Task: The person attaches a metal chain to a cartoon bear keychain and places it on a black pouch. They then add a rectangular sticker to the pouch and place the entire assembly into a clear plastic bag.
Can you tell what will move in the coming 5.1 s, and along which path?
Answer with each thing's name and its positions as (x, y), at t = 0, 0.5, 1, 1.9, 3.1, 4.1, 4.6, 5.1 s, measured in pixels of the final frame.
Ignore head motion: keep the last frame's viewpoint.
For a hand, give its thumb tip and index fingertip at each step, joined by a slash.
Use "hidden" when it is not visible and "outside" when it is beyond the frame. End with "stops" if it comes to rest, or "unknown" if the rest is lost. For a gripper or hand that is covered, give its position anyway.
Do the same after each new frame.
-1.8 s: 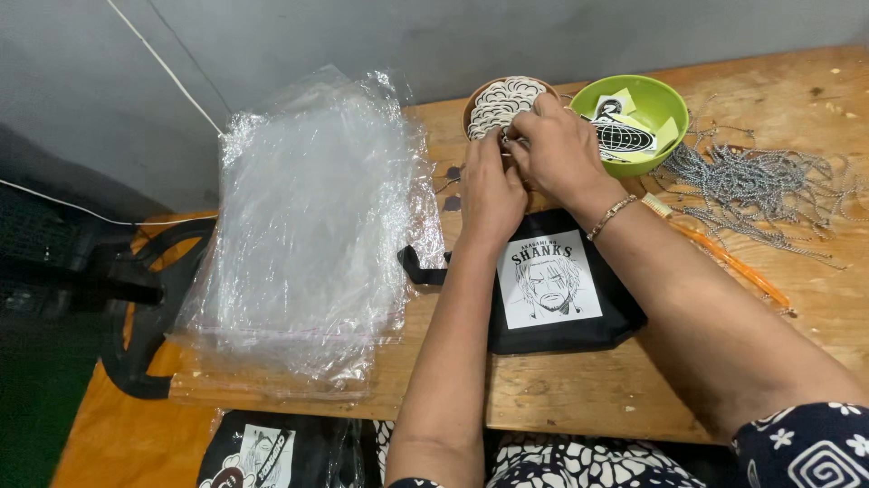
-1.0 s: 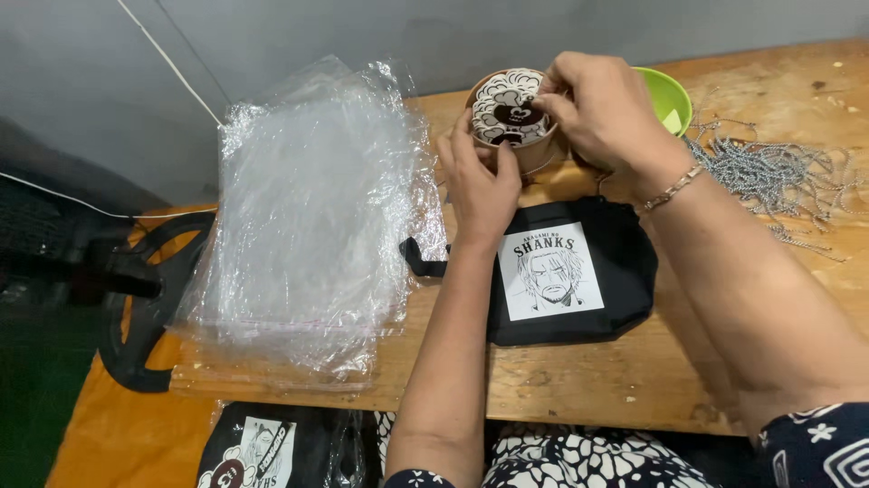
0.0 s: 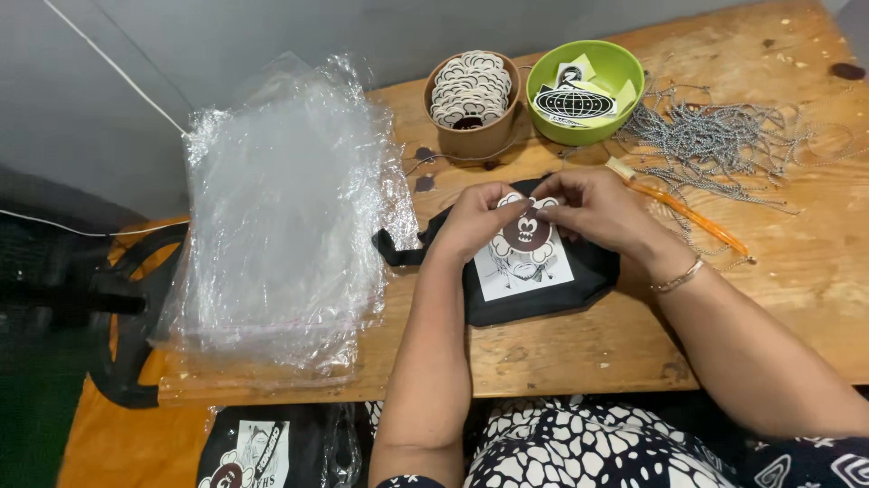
brown and white cartoon keychain tag: (525, 230) (528, 228) (531, 228) (535, 233) (549, 250) (544, 218) (546, 223) (549, 225)
small metal ball chain: hidden hidden hidden (561, 203) (552, 222) (553, 193) (542, 201) (549, 201)
left hand: (528, 207)/(528, 204) (525, 203)/(524, 209) (529, 202)/(528, 208) (530, 209)/(532, 204) (550, 231)/(551, 232) (537, 205)/(540, 192) (540, 211)/(537, 190) (545, 213)/(546, 192)
right hand: (539, 215)/(534, 197) (616, 168)/(620, 167) (648, 162)/(651, 164) (581, 209)/(575, 194) (556, 217)/(559, 219) (561, 199)/(554, 190) (556, 205)/(551, 199) (556, 202)/(559, 195)

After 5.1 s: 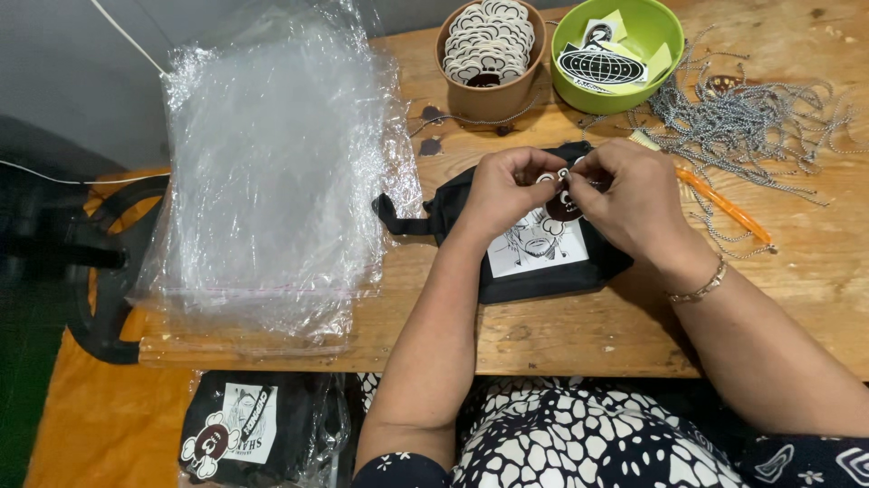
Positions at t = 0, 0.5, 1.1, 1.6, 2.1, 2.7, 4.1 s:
brown and white cartoon keychain tag: (563, 201) (563, 202) (571, 207) (571, 206) (571, 207) (565, 211) (557, 228)
small metal ball chain: (566, 175) (566, 174) (567, 170) (566, 171) (569, 170) (561, 175) (546, 186)
left hand: (560, 187)/(563, 164) (565, 190)/(567, 164) (558, 170)/(565, 159) (562, 171)/(564, 175) (564, 178)/(567, 176) (559, 182)/(563, 181) (545, 164)/(543, 151)
right hand: (574, 175)/(578, 168) (571, 178)/(577, 174) (575, 184)/(569, 171) (573, 181)/(569, 165) (574, 180)/(572, 166) (565, 185)/(563, 171) (551, 199)/(552, 210)

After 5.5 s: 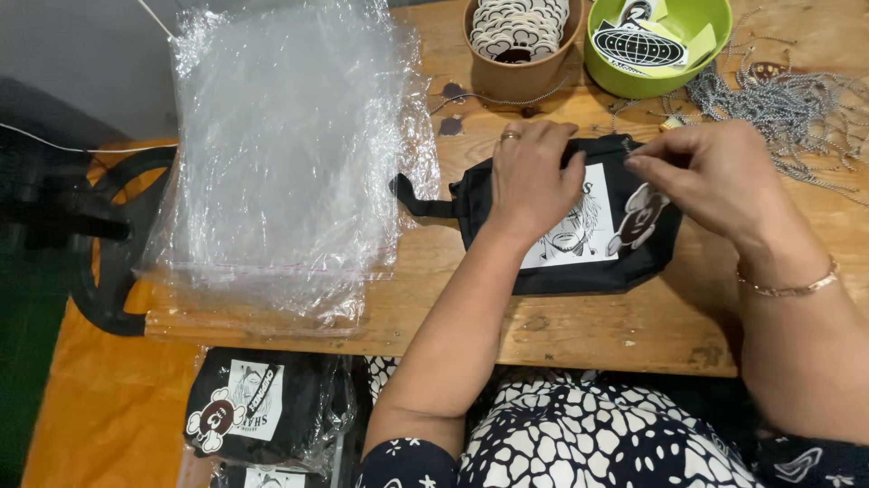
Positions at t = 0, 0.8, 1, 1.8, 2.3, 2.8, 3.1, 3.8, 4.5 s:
brown and white cartoon keychain tag: (639, 218) (608, 226) (605, 223) (594, 220) (599, 219) (601, 210) (607, 209) (608, 205) (615, 205)
small metal ball chain: (629, 164) (597, 171) hidden hidden hidden (590, 153) (598, 156) (595, 154) (607, 151)
black pouch with white Shanks print: (570, 217) (558, 230) (556, 231) (558, 234) (556, 235) (559, 224) stops
left hand: (579, 156)/(572, 129) (524, 181)/(534, 166) (565, 166)/(558, 148) (603, 138)/(617, 136) (595, 135)/(592, 141) (597, 133)/(597, 131) (598, 119)/(596, 121) (571, 136)/(582, 142) (598, 144)/(598, 141)
right hand: (629, 165)/(631, 166) (602, 173)/(599, 178) (592, 177)/(588, 171) (594, 176)/(592, 173) (595, 171)/(591, 167) (602, 159)/(594, 150) (604, 160)/(598, 151) (601, 158)/(596, 151) (612, 161)/(605, 159)

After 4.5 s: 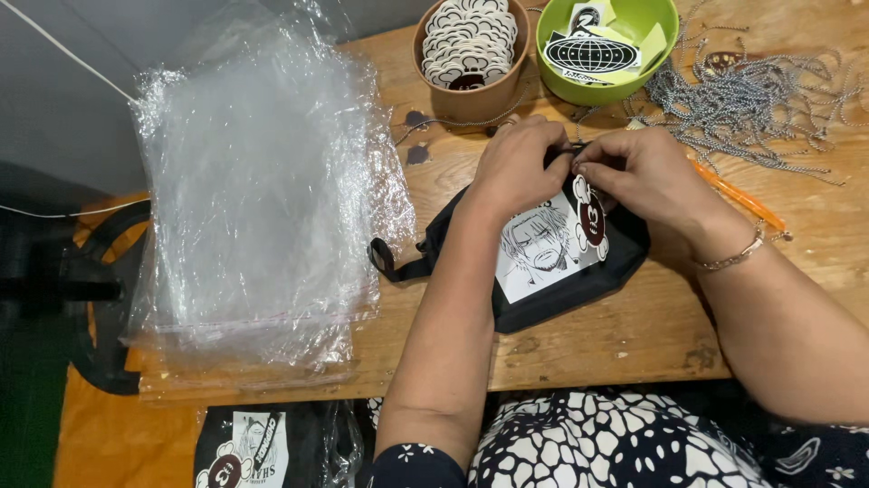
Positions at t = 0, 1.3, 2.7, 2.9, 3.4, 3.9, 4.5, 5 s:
brown and white cartoon keychain tag: (591, 217) (569, 226) (564, 223) (561, 228) (563, 226) stops
small metal ball chain: (574, 164) (560, 161) (560, 151) (560, 152) (559, 154) (568, 154) stops
right hand: (581, 173)/(574, 172) (571, 164)/(567, 165) (570, 158)/(569, 159) (563, 169)/(565, 165) (568, 167)/(569, 158) (573, 168)/(575, 164) (578, 160)/(576, 155) (575, 161)/(575, 157)

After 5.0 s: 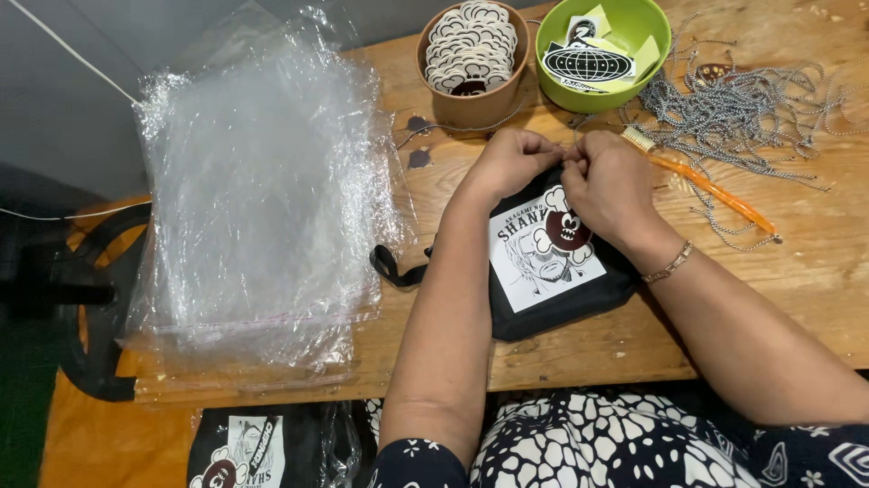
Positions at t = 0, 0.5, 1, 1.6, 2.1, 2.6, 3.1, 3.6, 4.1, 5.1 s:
brown and white cartoon keychain tag: (566, 228) (565, 229) (565, 226) (563, 227) (564, 228) (564, 227) (563, 227) (562, 227) (550, 216) (561, 215)
left hand: (563, 156)/(564, 155) (553, 161)/(556, 161) (559, 159)/(558, 158) (558, 160)/(557, 157) (558, 159)/(555, 164) (563, 158)/(562, 147) (561, 159)/(565, 146) (549, 154)/(557, 140) (548, 143)/(546, 131) (564, 145)/(569, 130)

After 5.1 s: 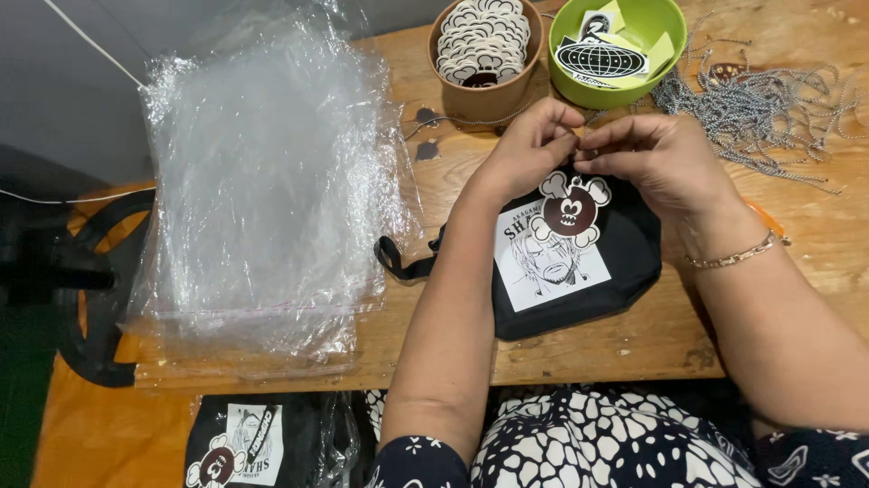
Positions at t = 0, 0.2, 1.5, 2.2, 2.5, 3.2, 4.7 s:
brown and white cartoon keychain tag: (569, 210) (573, 212) (572, 205) (575, 206) (579, 208) (580, 210) (597, 220)
left hand: (574, 140)/(580, 125) (576, 141)/(580, 125) (581, 145)/(580, 124) (584, 145)/(583, 145) (584, 137)/(570, 158) (589, 156)/(574, 167) (583, 154)/(592, 149)
right hand: (585, 171)/(590, 143) (584, 160)/(586, 141) (602, 143)/(583, 133) (587, 150)/(594, 104) (589, 151)/(587, 141) (590, 155)/(591, 150) (597, 178)/(605, 169)

